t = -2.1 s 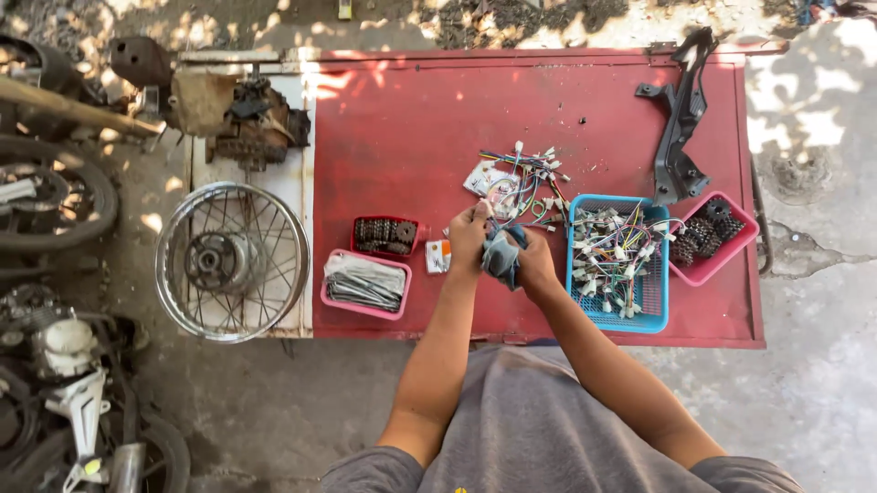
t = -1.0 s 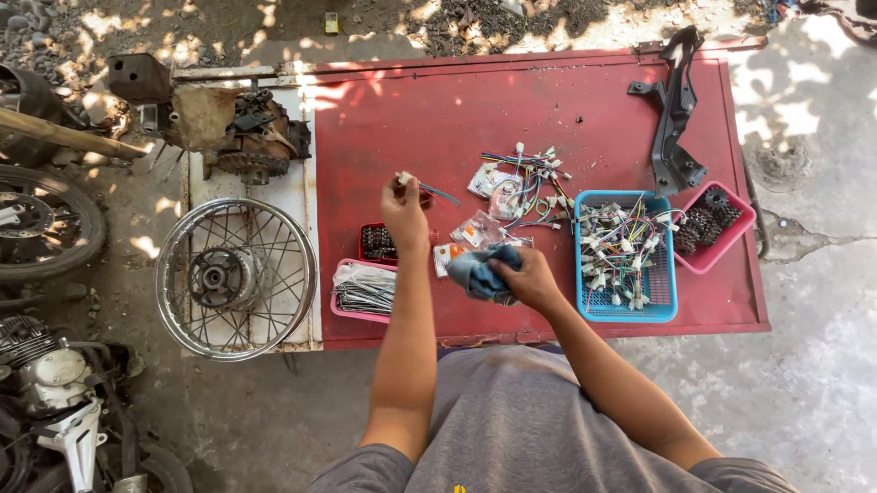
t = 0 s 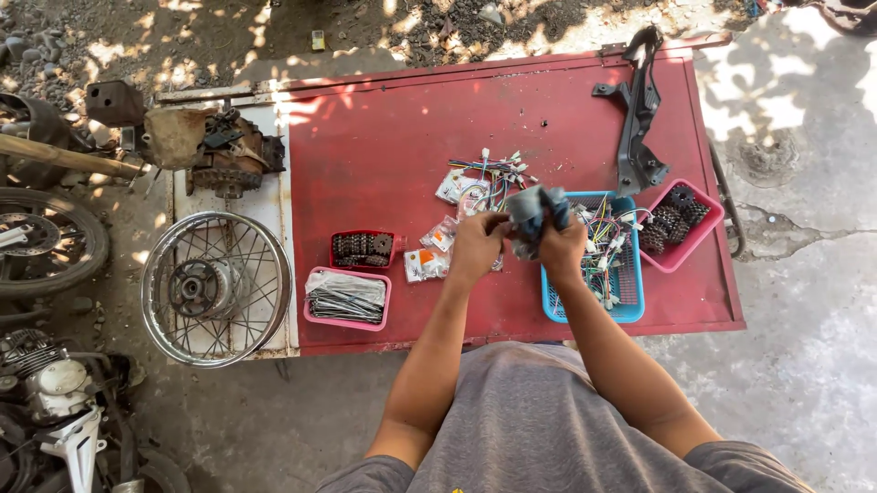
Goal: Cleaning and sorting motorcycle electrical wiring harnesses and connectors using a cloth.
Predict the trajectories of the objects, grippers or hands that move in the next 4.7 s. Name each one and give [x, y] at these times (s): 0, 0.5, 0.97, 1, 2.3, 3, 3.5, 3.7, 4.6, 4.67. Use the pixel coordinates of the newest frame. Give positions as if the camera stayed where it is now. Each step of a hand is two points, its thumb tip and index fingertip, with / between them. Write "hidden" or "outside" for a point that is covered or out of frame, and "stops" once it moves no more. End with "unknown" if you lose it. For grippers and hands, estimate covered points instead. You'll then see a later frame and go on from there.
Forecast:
blue-grey cleaning cloth: [534, 216] [522, 214] [509, 213] [508, 214] [543, 274] [597, 276] [593, 283] [567, 286] [488, 284] [486, 282]
white connector with blue and dark wires: [504, 226] [496, 216] [481, 217] [480, 217] [510, 214] [587, 239] hidden hidden hidden hidden
left hand: [506, 225]/[511, 218] [505, 224]/[506, 210] [495, 228]/[492, 210] [495, 229]/[491, 210] [525, 224]/[501, 194] [599, 248]/[593, 233] [554, 250]/[550, 243] [533, 258]/[530, 253] [472, 283]/[474, 283] [472, 284]/[474, 283]
right hand: [542, 208]/[540, 215] [517, 224]/[512, 227] [505, 221]/[502, 224] [504, 222]/[501, 224] [558, 228]/[544, 250] [613, 244]/[611, 249] [613, 252]/[607, 256] [581, 256]/[572, 259] [488, 278]/[506, 262] [490, 277]/[506, 257]

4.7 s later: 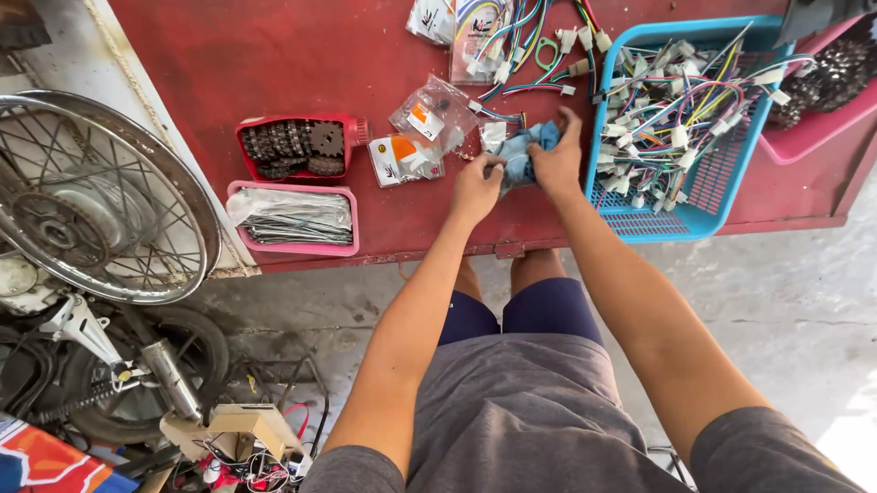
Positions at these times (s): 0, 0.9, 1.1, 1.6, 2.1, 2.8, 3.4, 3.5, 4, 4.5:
blue-grey cleaning cloth: [522, 153] [596, 186] [676, 177] [728, 278] [650, 382] [501, 386] [519, 406] [565, 430] [553, 436] [459, 356]
white connector with short thin wires: hidden [573, 167] [635, 166] [637, 248] [639, 386] [480, 314] [408, 298] [413, 317] [413, 285] [419, 279]
left hand: [501, 169]/[503, 163] [572, 188]/[565, 184] [646, 197]/[620, 195] [717, 307]/[710, 293] [643, 415]/[642, 361] [465, 322]/[492, 291] [389, 309]/[400, 262] [361, 329]/[373, 277] [364, 281]/[369, 246] [420, 281]/[430, 249]
right hand: [529, 143]/[561, 107] [608, 165]/[635, 117] [725, 146]/[714, 118] [790, 250]/[753, 252] [630, 387]/[621, 357] [497, 383]/[489, 353] [553, 421]/[555, 387] [658, 472]/[650, 433] [653, 432]/[681, 492] [447, 364]/[456, 311]

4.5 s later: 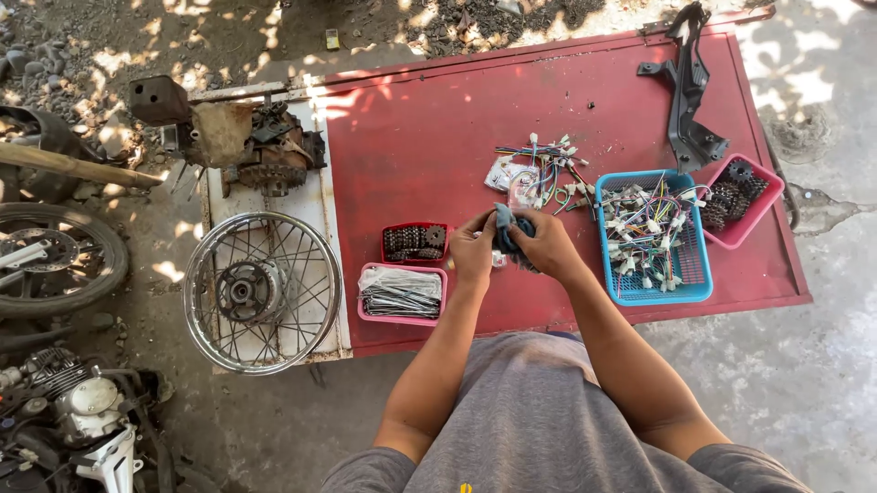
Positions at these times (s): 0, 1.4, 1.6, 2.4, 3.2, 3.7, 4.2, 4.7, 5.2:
blue-grey cleaning cloth: [513, 234] [492, 262] [494, 262] [512, 246] [582, 219] [626, 252] [673, 277] [676, 269] [582, 269]
white connector with short thin wires: [492, 220] [477, 221] [485, 221] [433, 206] [541, 211] [599, 214] [654, 258] hidden hidden
left hand: [494, 215]/[496, 206] [464, 205]/[471, 206] [474, 206]/[482, 206] [419, 189]/[440, 188] [565, 237]/[558, 217] [601, 219]/[588, 201] [635, 258]/[635, 246] [618, 253]/[623, 252] [558, 282]/[557, 278]
right hand: [509, 225]/[509, 214] [502, 249]/[503, 252] [501, 242]/[502, 250] [532, 212]/[521, 222] [599, 211]/[587, 217] [630, 228]/[617, 228] [679, 270]/[680, 274] [682, 255]/[680, 258] [578, 257]/[581, 253]

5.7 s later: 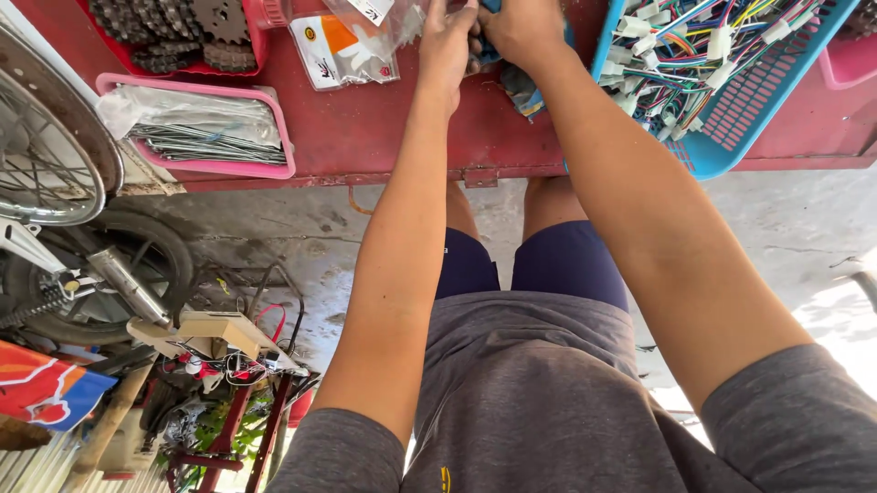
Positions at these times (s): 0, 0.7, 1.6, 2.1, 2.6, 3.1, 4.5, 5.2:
blue-grey cleaning cloth: [528, 59] [582, 128] [385, 427] [325, 465] [383, 374] [484, 440] hidden hidden
white connector with dark multicolored wires: [460, 62] [479, 102] [302, 472] outside outside [372, 293] hidden outside
left hand: [474, 3]/outside [478, 130]/[474, 105] [289, 492]/[326, 458] outside/[255, 476] outside/[298, 492] [282, 269]/[368, 229] outside outside

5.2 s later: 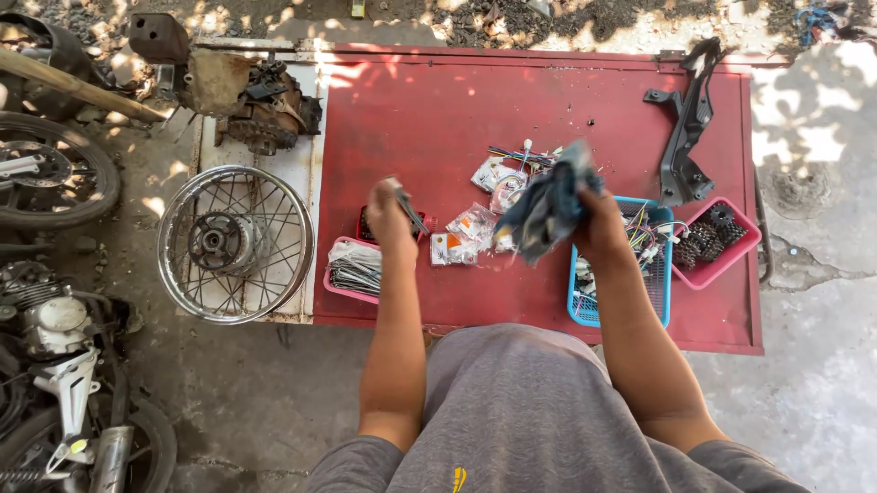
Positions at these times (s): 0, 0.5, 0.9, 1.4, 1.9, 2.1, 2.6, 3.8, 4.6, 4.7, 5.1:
blue-grey cleaning cloth: [551, 203] [504, 211] [561, 188] [628, 200] [682, 215] [671, 215] [755, 255] [501, 244] [487, 241] [490, 241] [528, 218]
white connector with dark multicolored wires: [404, 204] [466, 196] [524, 209] [600, 227] [639, 233] [645, 232] [657, 231] hidden hidden hidden hidden
white connector with yellow and blue wires: hidden hidden hidden hidden hidden hidden hidden hidden [489, 226] [491, 224] [498, 184]
left hand: [387, 181]/[400, 180] [503, 226]/[507, 196] [544, 219]/[542, 195] [581, 234]/[583, 234] [643, 237]/[641, 227] [652, 246]/[650, 238] [663, 248]/[664, 237] [501, 249]/[503, 248] [477, 234]/[486, 239] [486, 231]/[490, 237] [499, 186]/[501, 186]
right hand: [565, 190]/[551, 185] [508, 204]/[508, 197] [570, 187]/[569, 170] [660, 185]/[654, 176] [700, 207]/[699, 202] [690, 211]/[691, 207] [800, 264]/[803, 255] [512, 249]/[511, 237] [491, 248]/[490, 230] [492, 248]/[490, 228] [542, 214]/[541, 197]

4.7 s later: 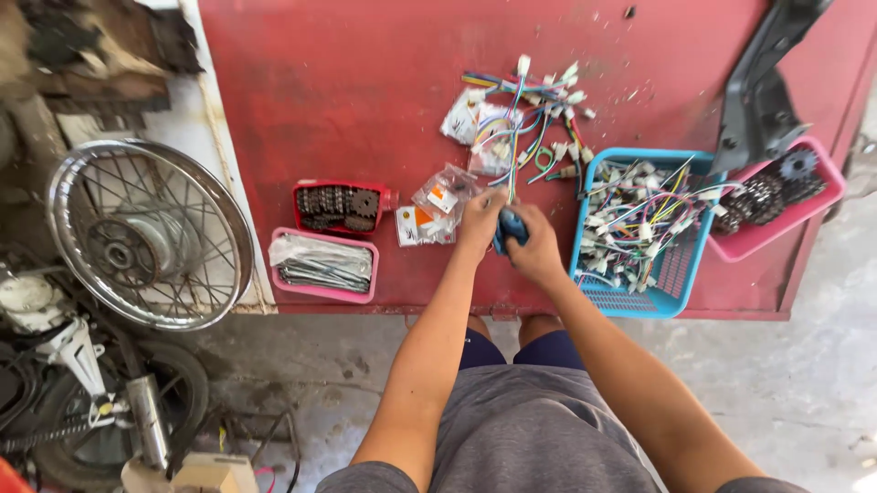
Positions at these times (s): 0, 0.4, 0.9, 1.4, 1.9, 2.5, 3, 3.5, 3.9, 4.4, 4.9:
blue-grey cleaning cloth: [510, 227] [576, 232] [688, 183] [617, 172] [667, 165] [711, 166] [650, 144] [746, 130] [618, 213] [594, 216] [632, 225]
white connector with yellow and blue wires: [511, 175] [529, 176] [475, 158] [719, 165] [641, 256] [657, 235] [632, 254] [652, 233] [696, 184] [697, 192] [503, 220]
left hand: [503, 190]/[510, 194] [529, 185]/[533, 177] [509, 171]/[519, 163] [616, 231]/[613, 238] [638, 272]/[633, 249] [615, 253]/[609, 244] [642, 262]/[634, 242] [607, 254]/[609, 250] [596, 243]/[602, 236] [564, 267]/[576, 251] [509, 255]/[510, 236]
right hand: [513, 237]/[510, 205] [602, 230]/[604, 195] [759, 171]/[733, 141] [655, 170]/[635, 171] [687, 162]/[665, 160] [766, 160]/[732, 133] [692, 146]/[675, 137] [780, 130]/[784, 109] [608, 201]/[600, 194] [598, 195]/[590, 192] [675, 215]/[644, 188]

